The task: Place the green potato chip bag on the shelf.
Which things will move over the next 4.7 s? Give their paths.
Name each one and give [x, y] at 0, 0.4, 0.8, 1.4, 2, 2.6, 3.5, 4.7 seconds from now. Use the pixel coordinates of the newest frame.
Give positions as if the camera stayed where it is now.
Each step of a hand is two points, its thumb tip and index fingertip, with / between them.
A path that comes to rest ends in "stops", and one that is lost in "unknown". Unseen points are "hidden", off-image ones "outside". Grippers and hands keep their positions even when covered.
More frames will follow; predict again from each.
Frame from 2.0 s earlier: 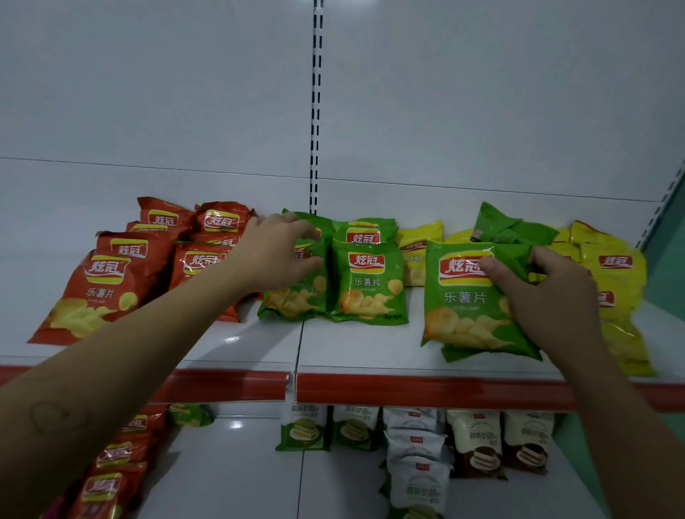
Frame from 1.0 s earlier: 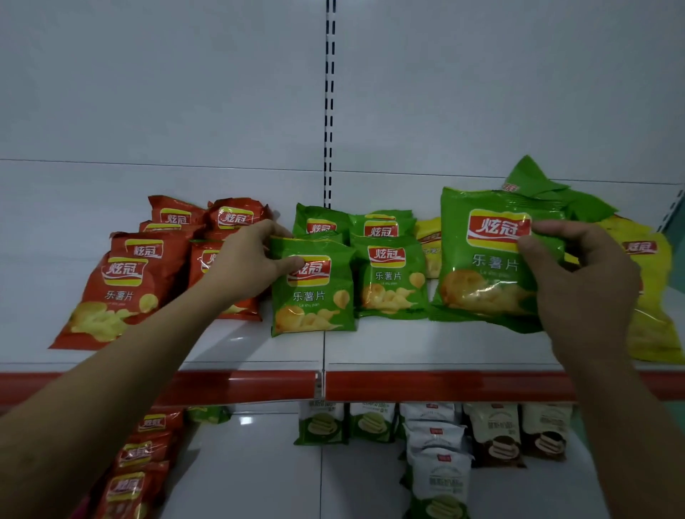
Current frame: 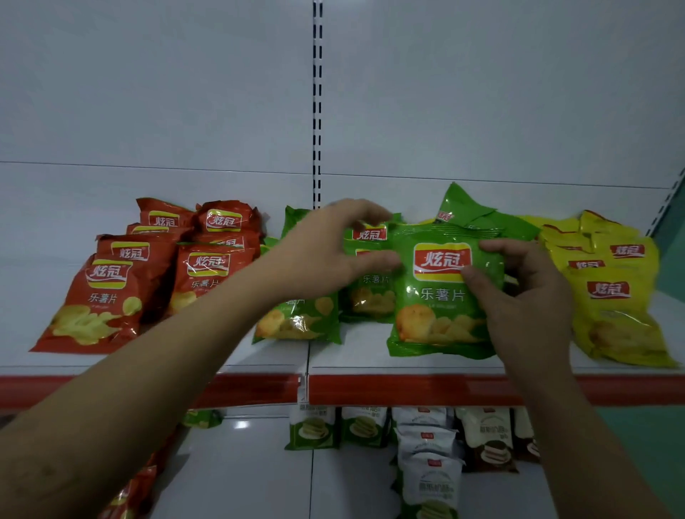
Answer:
green potato chip bag: [442, 287] [458, 285] [400, 286] [388, 274] stops
green potato chip bag: [482, 217] [500, 207] [565, 278] [550, 322] [428, 309] [397, 350] [297, 310] [280, 302]
left hand: [398, 258]/[392, 212] [436, 253]/[430, 218] [388, 252]/[381, 237] [435, 262]/[425, 256] [437, 299]/[446, 303] [405, 399]/[395, 349] [275, 324]/[255, 290] outside
right hand: [464, 262]/[483, 243] [482, 254]/[523, 221] [580, 280]/[640, 270] [560, 325]/[653, 309] [512, 282]/[537, 258] [443, 266]/[437, 287] [304, 313]/[336, 282] outside

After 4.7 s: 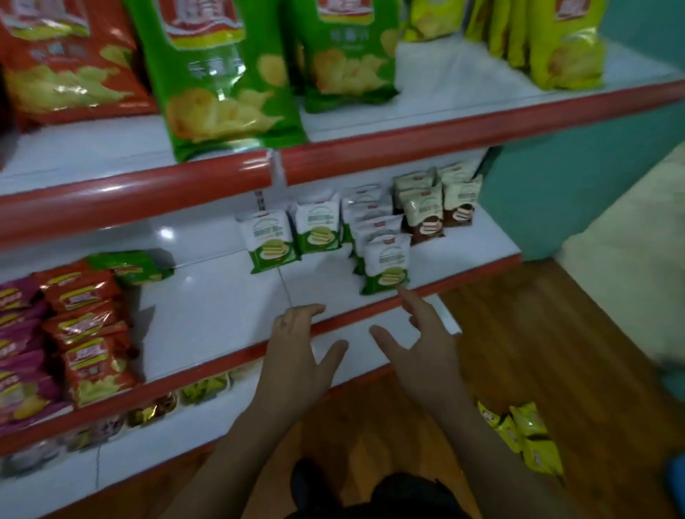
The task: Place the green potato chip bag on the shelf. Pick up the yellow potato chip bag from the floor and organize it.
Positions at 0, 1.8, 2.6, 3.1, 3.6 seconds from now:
yellow potato chip bag: hidden [567, 415] [485, 453] [496, 419] [481, 415]
left hand: [345, 335]/[325, 300] [574, 388]/[563, 390] [485, 449]/[477, 454] [494, 419]/[481, 415] [479, 417]/[472, 416]
right hand: [373, 325]/[398, 284] [573, 424]/[571, 435] [486, 461]/[487, 461] [500, 422]/[496, 425] [484, 416]/[482, 419]

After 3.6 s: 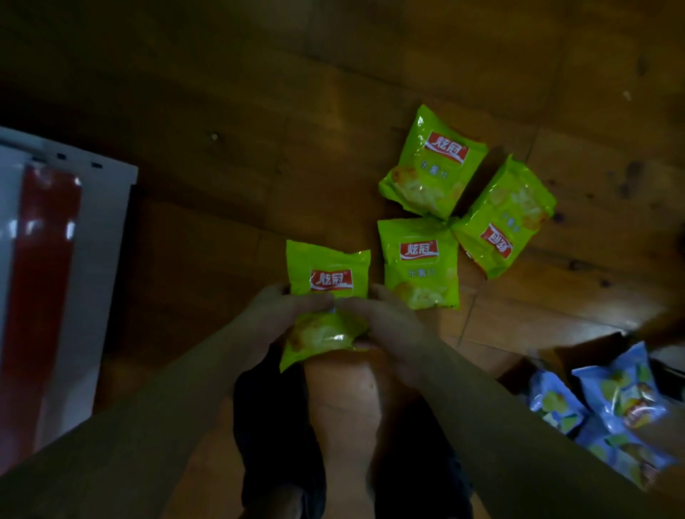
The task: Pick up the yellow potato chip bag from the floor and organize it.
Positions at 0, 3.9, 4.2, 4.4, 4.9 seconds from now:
yellow potato chip bag: [325, 302] hidden [341, 336] hidden hidden
yellow potato chip bag: [505, 217] hidden [530, 150] hidden hidden
yellow potato chip bag: [433, 164] hidden [612, 265] hidden hidden

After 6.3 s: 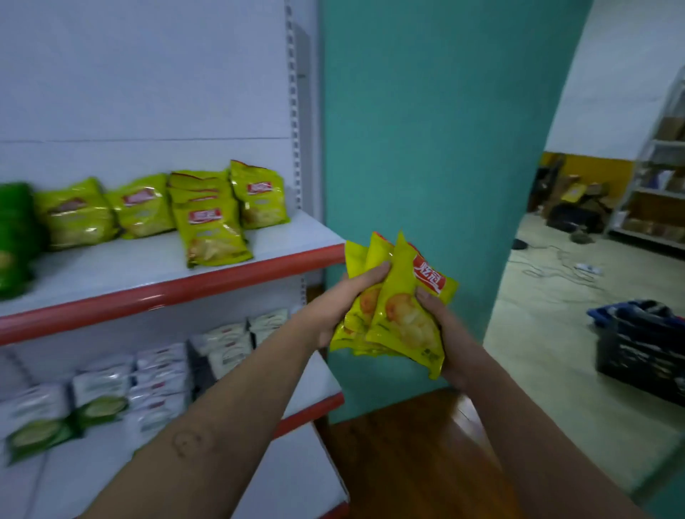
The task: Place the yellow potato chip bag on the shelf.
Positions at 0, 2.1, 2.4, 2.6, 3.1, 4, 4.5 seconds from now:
yellow potato chip bag: [353, 300] hidden hidden hidden hidden outside outside
yellow potato chip bag: [374, 291] hidden outside outside outside outside [88, 203]
yellow potato chip bag: [412, 306] [39, 210] [30, 214] stops
right hand: [410, 288]/[387, 291] [40, 204]/[70, 199] [22, 193]/[87, 188] [8, 151]/[42, 164] outside [59, 135]/[60, 110] [109, 192]/[110, 174]

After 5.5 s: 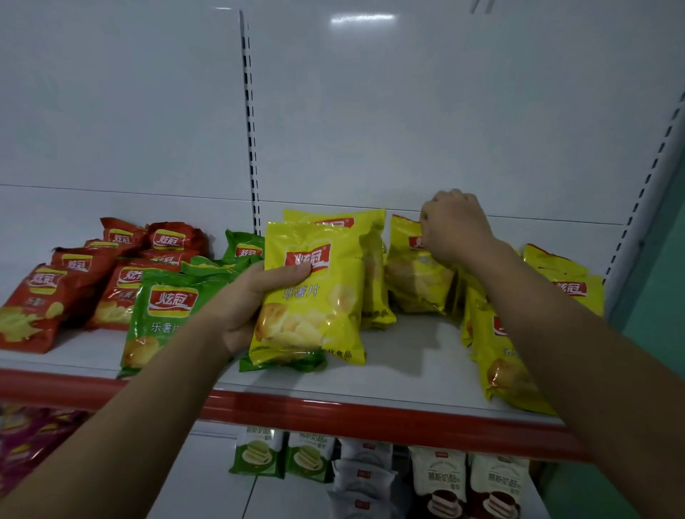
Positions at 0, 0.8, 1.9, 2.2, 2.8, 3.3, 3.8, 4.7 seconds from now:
yellow potato chip bag: [310, 291] [326, 329] [301, 283] [332, 277] [341, 197] [364, 281] [361, 296] hidden
yellow potato chip bag: [359, 257] [390, 308] [332, 240] [324, 258] [311, 289] [213, 249] [204, 271] [312, 277]
yellow potato chip bag: hidden hidden hidden hidden [349, 314] [270, 265] [268, 280] [340, 330]
yellow potato chip bag: [420, 268] [389, 239] [423, 291] stops
left hand: [314, 286]/[333, 270] [323, 324]/[343, 301] [303, 266]/[307, 260] [326, 261]/[329, 253] [300, 258]/[325, 268] [208, 229]/[240, 238] [206, 246]/[237, 255] [312, 251]/[320, 250]
right hand: [422, 220]/[426, 212] [407, 214]/[409, 227] [412, 220]/[413, 224] [346, 187]/[361, 190] [379, 178]/[387, 179] [382, 250]/[390, 251] [370, 270]/[404, 260] [320, 237]/[333, 229]

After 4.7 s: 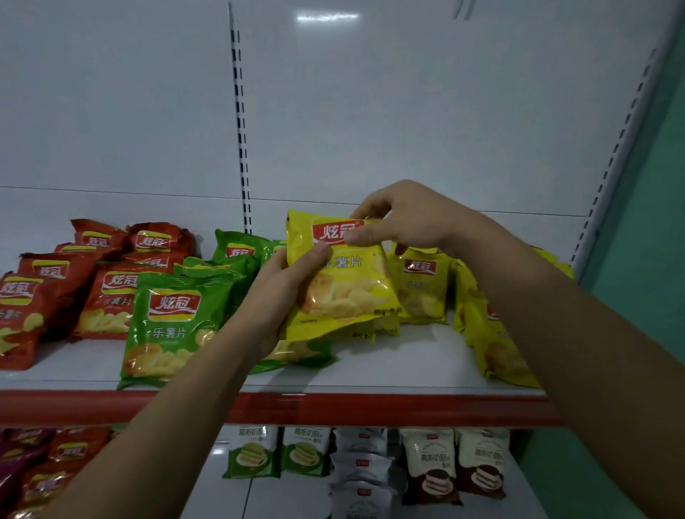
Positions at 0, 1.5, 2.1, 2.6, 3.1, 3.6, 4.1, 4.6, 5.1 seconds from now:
yellow potato chip bag: [340, 274] [431, 289] [439, 299] stops
yellow potato chip bag: [359, 324] [322, 337] [357, 308] [397, 261] [385, 308] [372, 308] [381, 304] stops
left hand: [329, 249]/[332, 248] [302, 289]/[324, 307] [328, 267]/[353, 282] [391, 327]/[374, 292] [340, 326]/[332, 314] [389, 340]/[382, 332] [360, 341]/[361, 333] [335, 449]/[335, 437] outside
right hand: [339, 235]/[346, 227] [442, 268]/[445, 246] [370, 258]/[368, 257] [411, 211]/[414, 209] [389, 270]/[391, 268] [372, 264]/[378, 255] [410, 287]/[420, 257] [391, 448]/[395, 421] outside/[304, 507]

